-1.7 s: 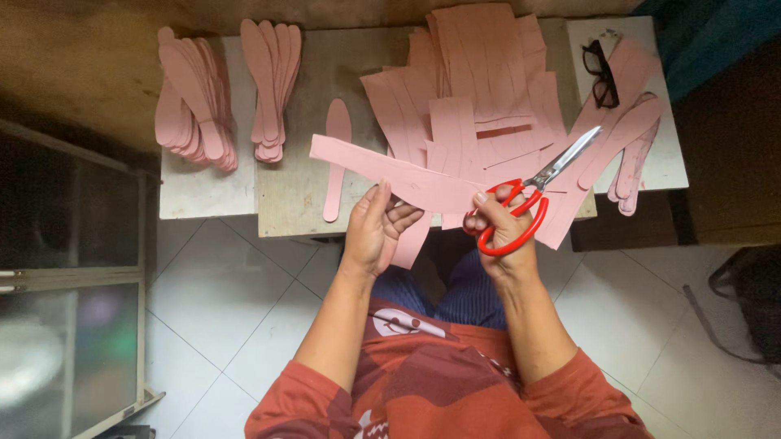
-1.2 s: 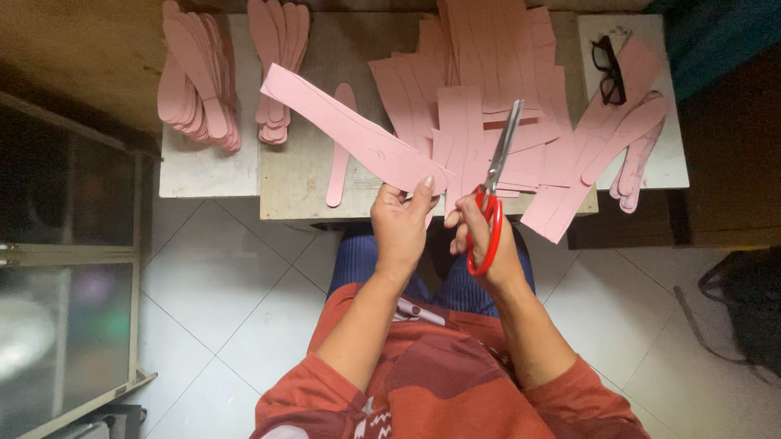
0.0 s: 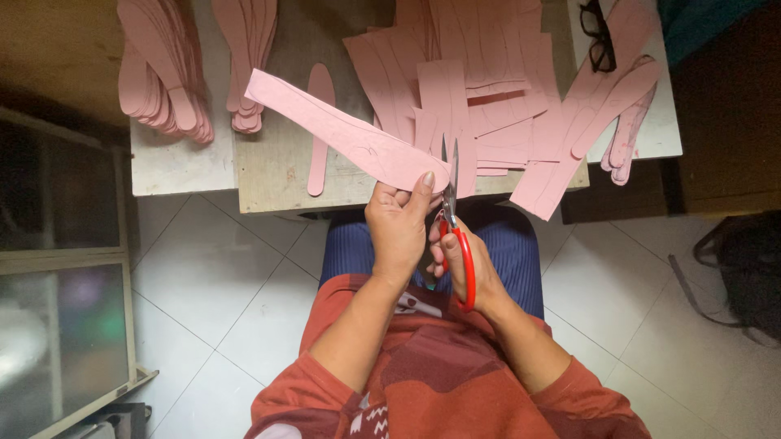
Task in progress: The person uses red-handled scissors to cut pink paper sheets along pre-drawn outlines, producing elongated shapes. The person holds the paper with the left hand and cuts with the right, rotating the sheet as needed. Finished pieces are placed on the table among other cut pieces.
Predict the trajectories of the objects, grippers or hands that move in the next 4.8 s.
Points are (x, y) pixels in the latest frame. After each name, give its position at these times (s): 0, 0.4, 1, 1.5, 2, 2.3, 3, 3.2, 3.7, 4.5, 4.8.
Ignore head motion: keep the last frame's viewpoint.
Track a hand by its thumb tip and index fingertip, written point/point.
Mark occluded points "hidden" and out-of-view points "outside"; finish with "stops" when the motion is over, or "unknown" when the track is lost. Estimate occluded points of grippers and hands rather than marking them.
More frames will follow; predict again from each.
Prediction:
pink paper strip with rounded end: (348, 133) (346, 120) (356, 108) (360, 107) (364, 102) (368, 100) (385, 96) (389, 95) (402, 100) (404, 107) (418, 118)
left hand: (427, 176)/(423, 170) (420, 175)/(416, 169) (414, 173)/(409, 166) (415, 172)/(411, 165) (412, 170)/(410, 163) (412, 167)/(410, 160) (415, 164)/(409, 144) (414, 164)/(409, 143) (422, 172)/(418, 152) (414, 159)/(410, 138) (417, 167)/(407, 141)
right hand: (448, 235)/(431, 241) (447, 234)/(437, 249) (448, 235)/(444, 258) (445, 229)/(427, 243) (444, 232)/(441, 251) (444, 230)/(442, 254) (445, 223)/(434, 239) (445, 225)/(442, 244) (444, 220)/(434, 227) (447, 217)/(453, 246) (445, 227)/(445, 230)

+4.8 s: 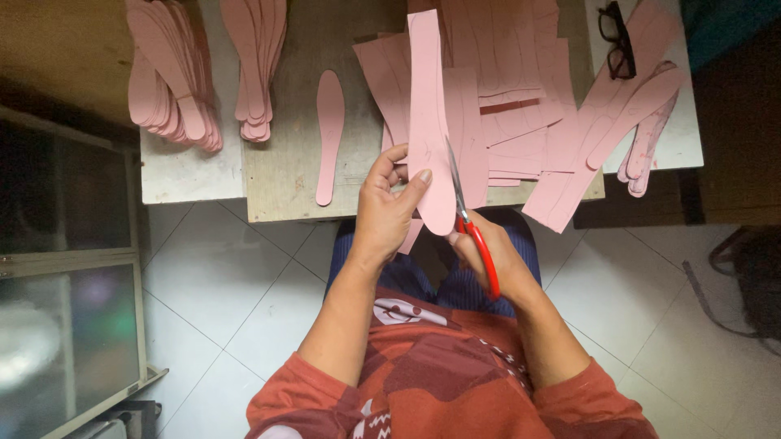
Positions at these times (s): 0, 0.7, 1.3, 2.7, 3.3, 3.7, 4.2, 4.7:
red-handled scissors: (464, 215) (468, 217) (471, 220) (490, 262) (451, 161) (453, 167) (455, 168) (452, 174)
pink paper strip with rounded end: (428, 124) (434, 127) (438, 159) (444, 190) (444, 189) (451, 206) (456, 213) (453, 214)
left hand: (427, 175)/(417, 148) (433, 177)/(423, 150) (435, 180)/(425, 151) (434, 175)/(424, 147) (437, 174)/(428, 149) (430, 159)/(420, 138) (435, 165)/(428, 144) (424, 146)/(419, 132)
right hand: (455, 235)/(455, 238) (456, 225)/(461, 246) (459, 230)/(446, 206) (451, 242)/(442, 225) (455, 235)/(450, 229) (451, 233)/(444, 220) (453, 239)/(450, 228) (452, 236)/(450, 220)

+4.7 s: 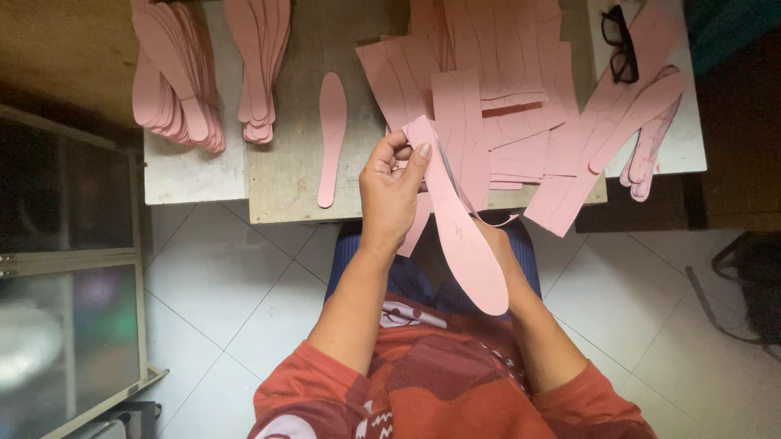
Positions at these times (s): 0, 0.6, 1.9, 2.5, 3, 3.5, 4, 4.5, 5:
red-handled scissors: (454, 177) (464, 190) (463, 181) (465, 210) (468, 215) (470, 218) (474, 221) (474, 231) (464, 210)
pink paper strip with rounded end: (454, 217) (462, 227) (420, 234) (423, 266) (425, 268) (424, 272) (407, 272) (367, 268) (361, 189)
left hand: (425, 148)/(421, 135) (440, 152)/(434, 135) (434, 154)/(436, 137) (442, 182)/(442, 168) (448, 187)/(448, 174) (448, 190)/(449, 179) (444, 195)/(447, 183) (426, 206)/(431, 200) (443, 162)/(436, 141)
right hand: (453, 238)/(452, 223) (456, 219)/(450, 202) (457, 189)/(446, 198) (459, 229)/(443, 213) (461, 235)/(447, 211) (472, 237)/(454, 239) (474, 242)/(468, 249) (478, 253)/(491, 267) (459, 221)/(447, 238)

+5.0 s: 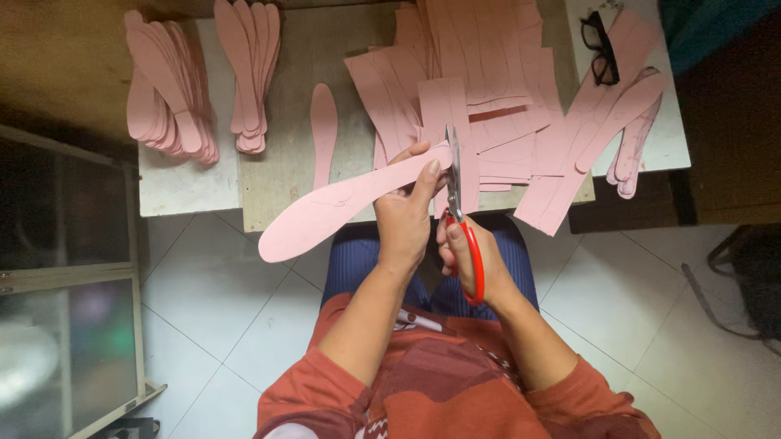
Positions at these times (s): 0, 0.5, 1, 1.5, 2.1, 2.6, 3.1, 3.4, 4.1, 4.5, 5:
red-handled scissors: (456, 213) (467, 209) (466, 215) (462, 219) (466, 220) (466, 225) (465, 227) (463, 225) (472, 213) (478, 215) (473, 223)
pink paper strip with rounded end: (354, 195) (361, 200) (353, 190) (346, 154) (351, 139) (361, 116) (377, 97) (378, 96) (375, 94) (348, 119) (348, 119)
pink paper strip with square ends: (409, 226) (409, 226) (409, 226) (409, 226) (409, 226) (409, 226) (409, 226) (409, 226) (409, 226) (409, 226) (423, 195)
left hand: (434, 166)/(426, 147) (445, 178)/(440, 159) (440, 179)/(438, 161) (429, 171)/(414, 156) (438, 179)/(417, 148) (432, 183)/(415, 140) (431, 182)/(418, 134) (431, 180)/(420, 134) (421, 171)/(414, 140) (348, 160)/(320, 134) (419, 211)/(408, 209)
right hand: (452, 224)/(441, 242) (465, 223)/(438, 222) (471, 230)/(452, 242) (459, 233)/(451, 245) (465, 233)/(449, 239) (463, 241)/(468, 256) (461, 240)/(473, 258) (459, 238)/(473, 260) (466, 218)/(469, 247) (472, 218)/(474, 251) (457, 228)/(468, 252)

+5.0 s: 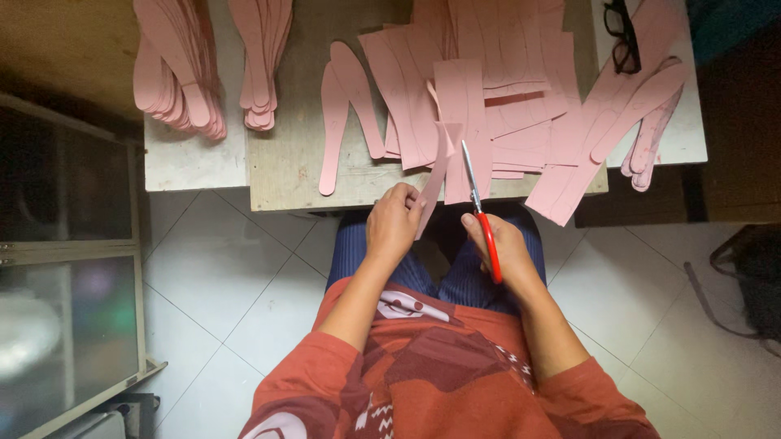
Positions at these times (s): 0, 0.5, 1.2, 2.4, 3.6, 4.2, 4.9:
red-handled scissors: (480, 212) (481, 210) (477, 228) (465, 236) (468, 233) (473, 232) (482, 203)
pink paper strip with square ends: (436, 179) (450, 186) (436, 210) (450, 284) (453, 280) (453, 282) (425, 222)
left hand: (426, 198)/(415, 195) (441, 194)/(437, 180) (426, 183)/(428, 168) (434, 209)/(439, 192) (446, 209)/(450, 195) (451, 209)/(457, 192) (455, 215)/(448, 166)
right hand: (464, 216)/(473, 241) (449, 242)/(466, 234) (449, 262)/(465, 250) (463, 255)/(442, 240) (464, 250)/(452, 226) (476, 250)/(453, 251) (490, 207)/(458, 229)

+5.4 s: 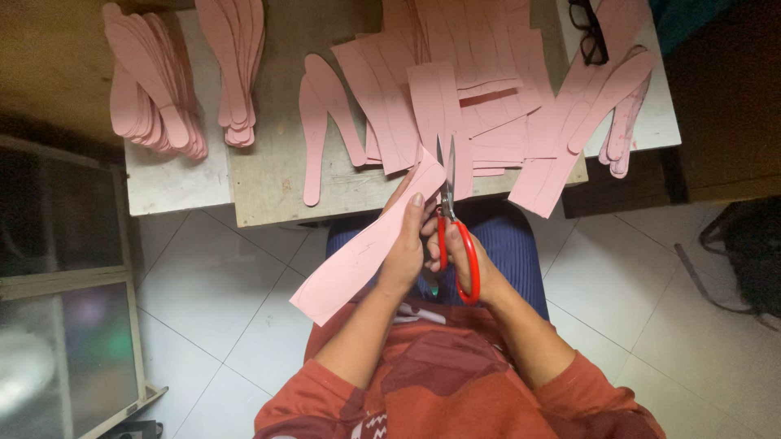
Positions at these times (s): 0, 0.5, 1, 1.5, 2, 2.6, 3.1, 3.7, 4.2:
pink paper strip with square ends: (375, 240) (364, 240) (347, 232) (352, 239) (339, 227) (332, 204) (342, 162) (349, 131) (372, 112)
left hand: (418, 194)/(419, 165) (412, 199)/(413, 172) (402, 197)/(412, 172) (407, 199)/(413, 173) (398, 198)/(408, 177) (393, 190)/(403, 172) (431, 193)/(423, 185) (418, 187)/(413, 178) (422, 188)/(401, 151)
right hand: (455, 224)/(428, 232) (464, 229)/(431, 246) (470, 230)/(435, 258) (471, 229)/(431, 252) (466, 233)/(440, 259) (459, 233)/(443, 264) (464, 231)/(431, 244) (464, 236)/(444, 262) (471, 236)/(423, 257)

